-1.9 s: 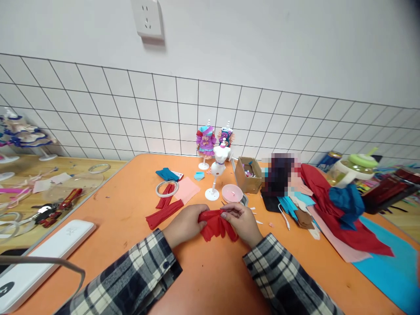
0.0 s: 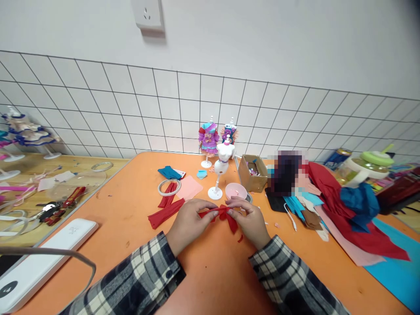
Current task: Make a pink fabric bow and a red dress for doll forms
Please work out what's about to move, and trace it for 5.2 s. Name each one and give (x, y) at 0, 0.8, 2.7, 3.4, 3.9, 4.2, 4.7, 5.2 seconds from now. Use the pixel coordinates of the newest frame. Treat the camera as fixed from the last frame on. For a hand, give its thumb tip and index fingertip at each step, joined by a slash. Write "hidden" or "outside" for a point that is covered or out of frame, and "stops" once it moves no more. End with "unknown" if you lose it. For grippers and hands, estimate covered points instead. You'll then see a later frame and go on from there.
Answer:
red fabric piece: (223, 215) (220, 218) (184, 258) (198, 279) (201, 284) (204, 279) stops
white doll dress form: (222, 164) (222, 164) (221, 164) (206, 199) stops
left hand: (217, 213)/(218, 210) (209, 202)/(209, 205) (183, 237)/(190, 245) (199, 270)/(207, 273) (212, 282)/(217, 279) (211, 269)/(215, 270) (212, 276)/(219, 274) (202, 281)/(199, 270)
right hand: (229, 209)/(227, 209) (230, 207)/(226, 207) (214, 168)/(224, 155) (194, 210)/(203, 196) (192, 210)/(200, 197) (191, 208)/(202, 200) (191, 208)/(202, 200) (206, 212)/(213, 190)

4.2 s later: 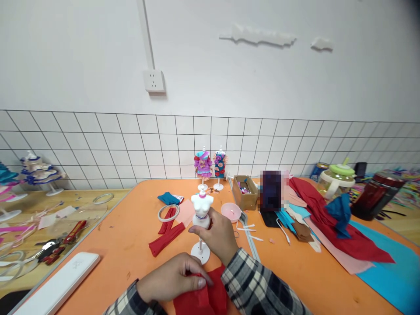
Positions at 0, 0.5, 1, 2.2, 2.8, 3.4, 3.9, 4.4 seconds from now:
red fabric piece: (205, 296) (207, 300) (207, 296) (202, 237) (215, 221) (200, 270) (211, 241) (211, 216)
white doll dress form: (201, 217) (201, 219) (201, 218) (194, 211) stops
left hand: (210, 284)/(215, 288) (212, 290)/(218, 291) (203, 297)/(200, 287) (178, 221)/(178, 221) (184, 213)/(185, 217) (195, 244)/(198, 246) (176, 222)/(178, 223) (185, 203)/(188, 206)
right hand: (191, 228)/(200, 220) (191, 229)/(200, 220) (203, 230)/(209, 210) (222, 218)/(215, 222) (212, 193)/(212, 196) (195, 298)/(204, 255) (235, 232)/(242, 244) (221, 199)/(235, 210)

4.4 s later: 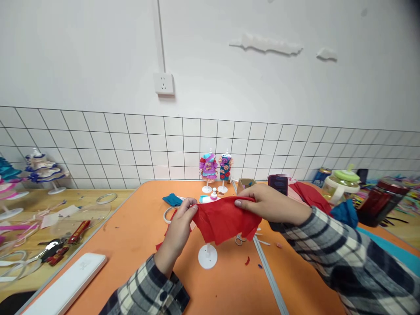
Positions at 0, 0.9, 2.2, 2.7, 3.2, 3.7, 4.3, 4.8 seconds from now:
red fabric piece: (224, 219) (216, 234) (210, 229) (210, 225) (221, 243) (234, 243) (225, 241) (205, 225)
white doll dress form: (209, 247) (212, 231) (207, 232) (206, 229) (192, 235) (210, 248) (225, 277) (206, 243)
left hand: (197, 205)/(200, 208) (206, 212)/(206, 204) (204, 218)/(202, 212) (204, 221)/(203, 208) (197, 247)/(198, 230) (206, 263)/(221, 261) (218, 271)/(226, 266) (200, 229)/(192, 212)
right hand: (235, 202)/(249, 213) (224, 213)/(217, 213) (204, 215)/(202, 215) (211, 214)/(206, 213) (231, 223)/(231, 220) (235, 215)/(234, 218) (219, 229)/(214, 230) (227, 215)/(219, 192)

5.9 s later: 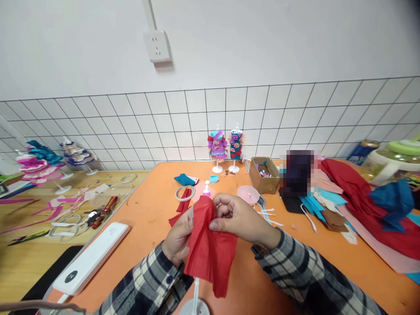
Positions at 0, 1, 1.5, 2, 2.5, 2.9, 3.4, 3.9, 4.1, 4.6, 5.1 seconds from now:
red fabric piece: (209, 247) (234, 225) (219, 232) (226, 230) (212, 239) (214, 245) (221, 203) (223, 197) (224, 198) (223, 200) (219, 200)
white doll dress form: (200, 249) (207, 224) (209, 226) (214, 227) (209, 234) (216, 238) (221, 207) (221, 203) (220, 202) (218, 203) (214, 202)
left hand: (200, 219)/(209, 210) (204, 230)/(198, 205) (203, 225)/(209, 203) (207, 223)/(210, 203) (204, 218)/(212, 214) (209, 230)/(222, 224) (185, 189)/(208, 178) (200, 195)/(194, 187) (218, 204)/(210, 187) (220, 200)/(214, 187) (213, 199)/(214, 185)
right hand: (207, 230)/(210, 215) (235, 192)/(233, 196) (214, 208)/(214, 208) (226, 226)/(224, 214) (217, 224)/(215, 215) (221, 231)/(213, 228) (226, 194)/(220, 189) (228, 192)/(222, 184) (227, 193)/(221, 185) (224, 195)/(221, 186) (226, 193)/(224, 193)

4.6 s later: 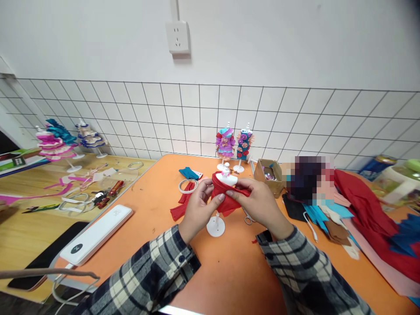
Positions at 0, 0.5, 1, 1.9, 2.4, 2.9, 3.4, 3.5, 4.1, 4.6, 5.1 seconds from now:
red fabric piece: (226, 196) (223, 195) (219, 207) (222, 199) (227, 191) (217, 194) (218, 200) (221, 205) (226, 219) stops
white doll dress form: (222, 198) (218, 197) (217, 206) (220, 210) (222, 210) (213, 213) (215, 216) (217, 221) (221, 233) stops
left hand: (225, 195)/(219, 182) (217, 193)/(219, 180) (211, 204)/(218, 197) (211, 191)/(229, 206) (212, 196)/(229, 201) (219, 194)/(221, 191) (220, 199)/(222, 200) (225, 204)/(225, 204) (228, 219)/(225, 217) (227, 212)/(226, 208) (216, 202)/(216, 205)
right hand: (228, 191)/(226, 182) (231, 189)/(229, 189) (224, 198)/(223, 196) (226, 200)/(221, 195) (231, 187)/(226, 183) (222, 189)/(217, 193) (234, 192)/(235, 190) (238, 203)/(234, 194) (238, 219)/(228, 218) (281, 203)/(275, 201) (274, 210)/(275, 213)

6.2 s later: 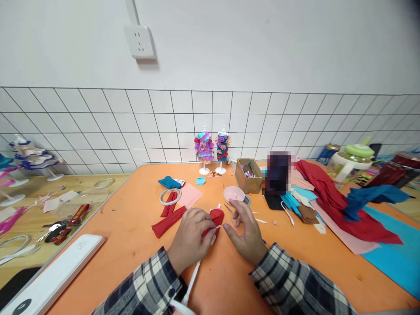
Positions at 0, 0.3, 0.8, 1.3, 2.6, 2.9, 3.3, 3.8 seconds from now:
red fabric piece: (215, 219) (215, 218) (215, 220) (204, 223) stops
short white tape strip: hidden hidden hidden hidden (207, 217) (217, 210) (217, 214) (227, 218)
left hand: (212, 230)/(215, 233) (212, 231)/(215, 235) (211, 224)/(212, 232) (200, 212)/(203, 212) (207, 216)/(188, 198) (197, 211)/(179, 190) (216, 241)/(217, 212) (218, 245)/(224, 217)
right hand: (225, 225)/(226, 206) (221, 229)/(218, 227) (222, 243)/(216, 247) (252, 199)/(249, 195) (213, 226)/(204, 221) (222, 221)/(215, 209) (221, 215)/(217, 216) (229, 214)/(231, 219)

